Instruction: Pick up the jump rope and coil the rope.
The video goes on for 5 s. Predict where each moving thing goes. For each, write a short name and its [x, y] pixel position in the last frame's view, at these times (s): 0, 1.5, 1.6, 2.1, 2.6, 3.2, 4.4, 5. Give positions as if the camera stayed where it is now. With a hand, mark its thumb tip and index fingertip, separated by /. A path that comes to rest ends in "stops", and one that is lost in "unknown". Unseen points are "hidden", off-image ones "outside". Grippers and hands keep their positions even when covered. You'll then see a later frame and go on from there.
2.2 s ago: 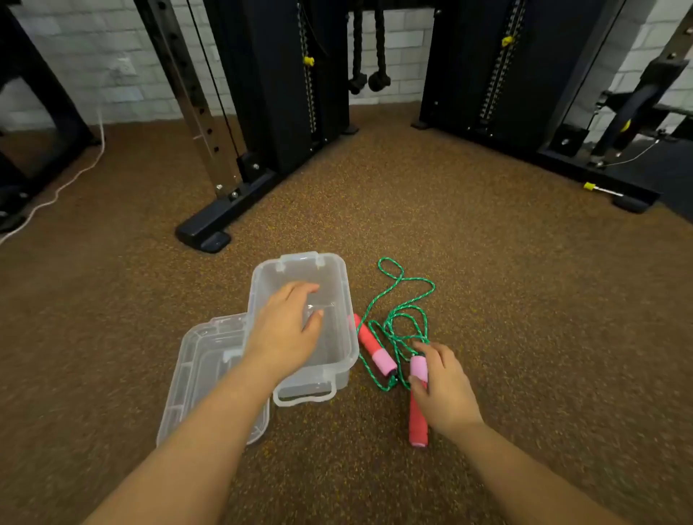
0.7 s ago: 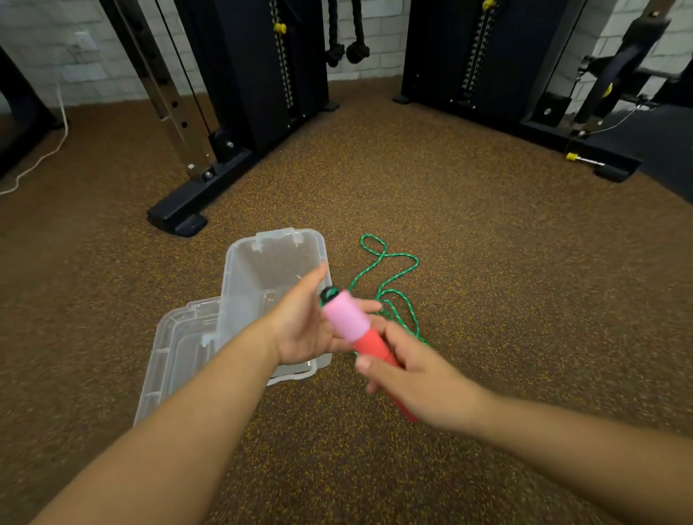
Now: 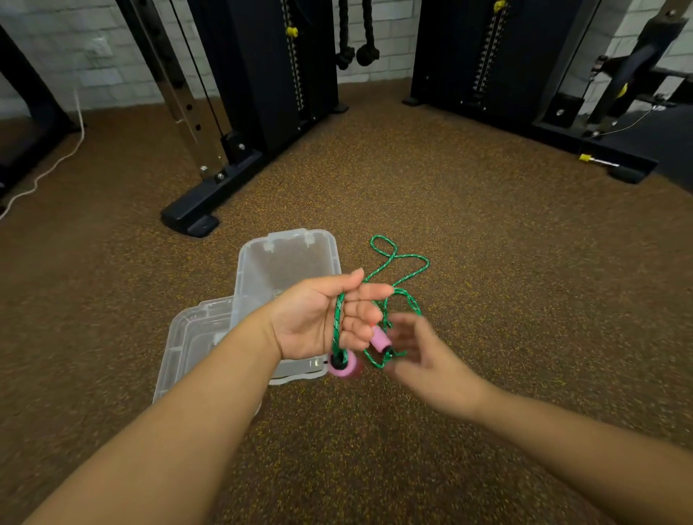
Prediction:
green jump rope with pink and red handles: [363, 323] [339, 323] [335, 324] [322, 292] [342, 304] [325, 295] [332, 280] [322, 288]
left hand: [363, 275]/[393, 296] [370, 280]/[391, 337] [361, 272]/[380, 305] [263, 214]/[344, 241] [342, 231]/[387, 321] [294, 207]/[283, 245] [285, 201]/[265, 242] [312, 214]/[299, 249]
right hand: [378, 362]/[382, 318] [360, 259]/[366, 281] [352, 270]/[354, 299] [337, 341]/[341, 356] [362, 240]/[367, 268] [368, 342]/[349, 323] [450, 348]/[454, 347] [332, 307]/[324, 310]

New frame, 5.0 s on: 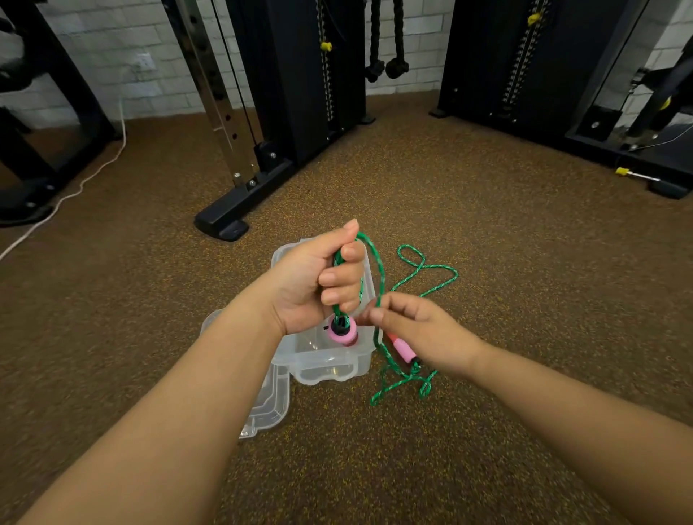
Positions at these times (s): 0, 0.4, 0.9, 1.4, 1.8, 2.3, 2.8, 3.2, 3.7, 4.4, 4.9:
green jump rope with pink and red handles: [363, 294] [345, 276] [365, 288] [349, 295] [347, 288] [343, 281] [357, 263] [379, 287] [348, 265] [356, 276] [344, 283]
left hand: [359, 221]/[348, 255] [302, 197]/[369, 214] [383, 221]/[411, 308] [352, 200]/[343, 238] [352, 201]/[340, 239] [331, 184]/[329, 213] [301, 170]/[382, 218] [371, 190]/[437, 314] [343, 195]/[357, 211] [346, 190]/[392, 301] [362, 211]/[343, 260]
right hand: [370, 314]/[362, 317] [376, 331]/[372, 346] [398, 214]/[402, 240] [399, 257]/[385, 279] [397, 256]/[392, 257] [390, 268]/[377, 281] [371, 293]/[371, 316] [393, 205]/[405, 238] [377, 288]/[380, 322] [387, 221]/[392, 252] [391, 240]/[393, 225]

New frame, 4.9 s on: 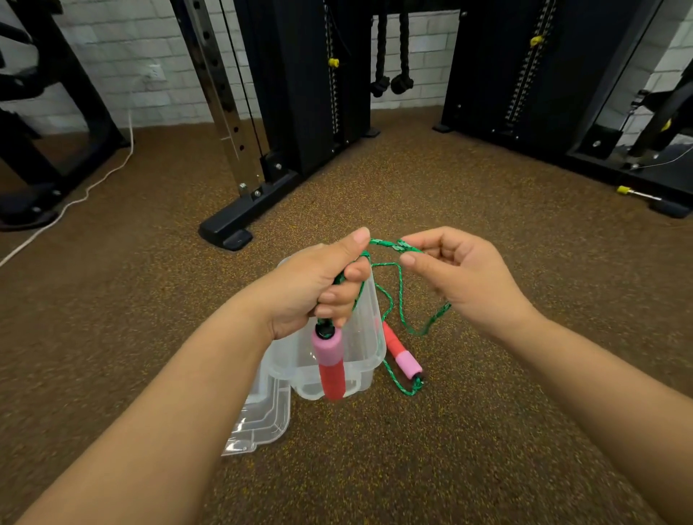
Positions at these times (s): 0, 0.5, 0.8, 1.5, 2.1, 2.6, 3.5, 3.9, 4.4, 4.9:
green jump rope with pink and red handles: [352, 301] [318, 277] [312, 267] [357, 266] [356, 264] [368, 277] [359, 278] [352, 294] [311, 264] [301, 259]
left hand: [372, 230]/[352, 278] [307, 185]/[300, 231] [274, 175]/[281, 208] [370, 198]/[366, 292] [364, 207]/[358, 283] [353, 187]/[350, 230] [382, 211]/[416, 299] [356, 214]/[377, 235] [297, 182]/[329, 184] [281, 178]/[311, 182]
right hand: [400, 258]/[401, 243] [426, 243]/[421, 267] [399, 282]/[403, 296] [393, 244]/[393, 269] [402, 231]/[395, 236] [400, 237]/[387, 275] [400, 216]/[402, 252] [380, 268]/[374, 298] [391, 300]/[381, 288] [414, 282]/[404, 301]

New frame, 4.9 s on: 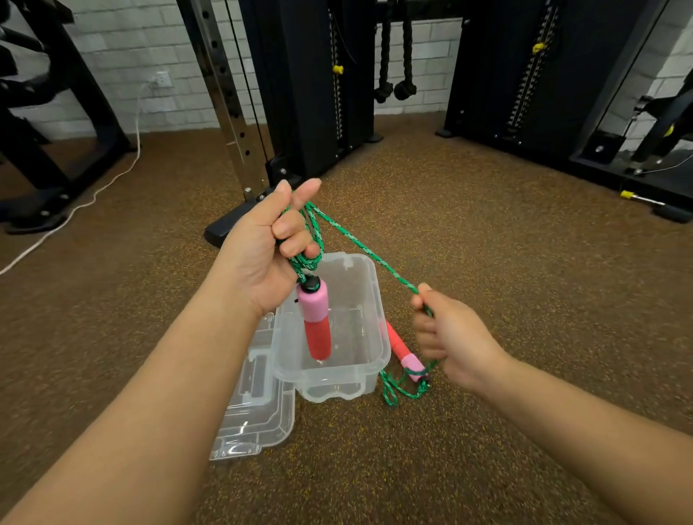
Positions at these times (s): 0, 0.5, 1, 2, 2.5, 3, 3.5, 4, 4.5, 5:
green jump rope with pink and red handles: [309, 262] [310, 262] [356, 274] [374, 280] [330, 234] [354, 252] [326, 250] [305, 246] [373, 282] [357, 264]
left hand: [289, 183]/[319, 187] [295, 183]/[324, 188] [352, 190]/[390, 201] [388, 220]/[395, 261] [293, 164]/[340, 174] [357, 176]/[406, 274] [304, 175]/[319, 199] [284, 199]/[301, 200] [368, 208]/[418, 307] [334, 192]/[359, 217]
right hand: [419, 286]/[409, 304] [405, 299]/[387, 318] [390, 255]/[373, 261] [399, 233]/[397, 268] [357, 307]/[354, 335] [400, 190]/[406, 228] [396, 244]/[384, 274] [365, 316]/[369, 329] [401, 218]/[407, 249] [393, 253]/[385, 284]

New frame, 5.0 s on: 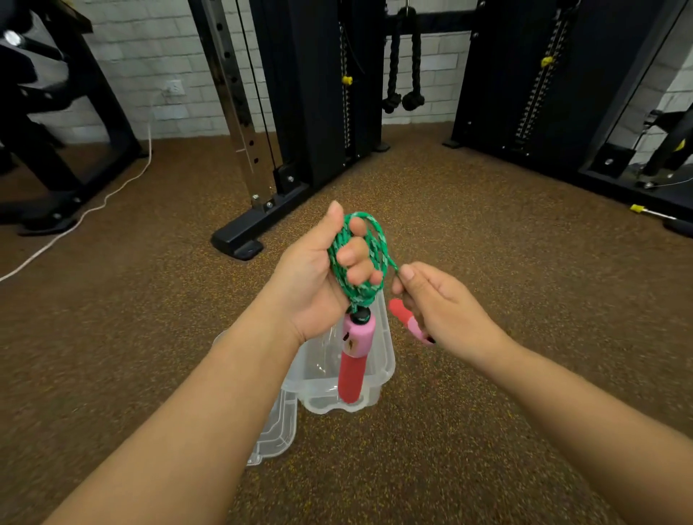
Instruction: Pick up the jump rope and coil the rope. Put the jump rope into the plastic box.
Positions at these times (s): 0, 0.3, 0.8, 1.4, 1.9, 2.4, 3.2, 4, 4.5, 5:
green jump rope with pink and red handles: [363, 276] [355, 261] [375, 282] [382, 310] [380, 310] [383, 285] [335, 253] [336, 292] [337, 315] [345, 331]
left hand: [342, 203]/[367, 230] [306, 196]/[365, 218] [367, 218]/[398, 242] [416, 306]/[376, 326] [388, 334]/[401, 323] [376, 265]/[391, 249] [324, 231]/[339, 216] [328, 279]/[332, 277] [332, 297]/[332, 301] [338, 318]/[337, 320]
right hand: [400, 266]/[391, 296] [382, 302]/[377, 333] [393, 313]/[396, 325] [389, 268]/[360, 260] [390, 328]/[385, 307] [383, 304]/[381, 270] [356, 355]/[358, 300] [348, 331]/[347, 307] [348, 361]/[353, 301] [343, 371]/[334, 335]

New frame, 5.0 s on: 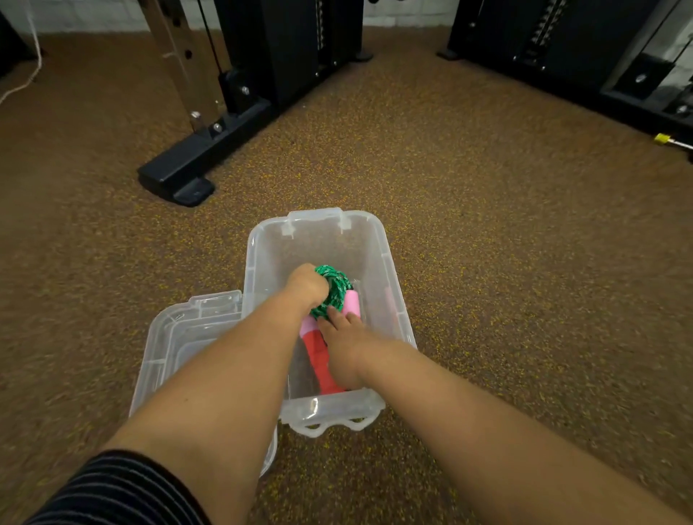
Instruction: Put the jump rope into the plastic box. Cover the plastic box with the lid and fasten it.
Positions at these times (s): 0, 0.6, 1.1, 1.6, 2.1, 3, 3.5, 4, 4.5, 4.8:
green jump rope with pink and red handles: [334, 301] [337, 301] [324, 303] [323, 320] stops
clear plastic lid with white handle: [189, 352] [189, 352] [189, 352] [189, 352] [189, 352] [121, 400] [192, 224] [324, 289] [326, 301] [329, 306]
left hand: [324, 284]/[321, 285] [327, 312]/[322, 271] [276, 281]/[288, 239] [199, 468]/[203, 405] [170, 513]/[203, 465] outside/[26, 352] outside [248, 298]/[264, 283] [261, 296]/[263, 298] [263, 308]/[260, 309]
right hand: [337, 360]/[321, 310] [327, 360]/[326, 333] [313, 343]/[300, 331] outside/[175, 494] outside/[220, 499] [189, 416]/[188, 363] [289, 221]/[265, 202] [388, 269]/[363, 244] [383, 275]/[369, 264] [388, 277]/[394, 258]

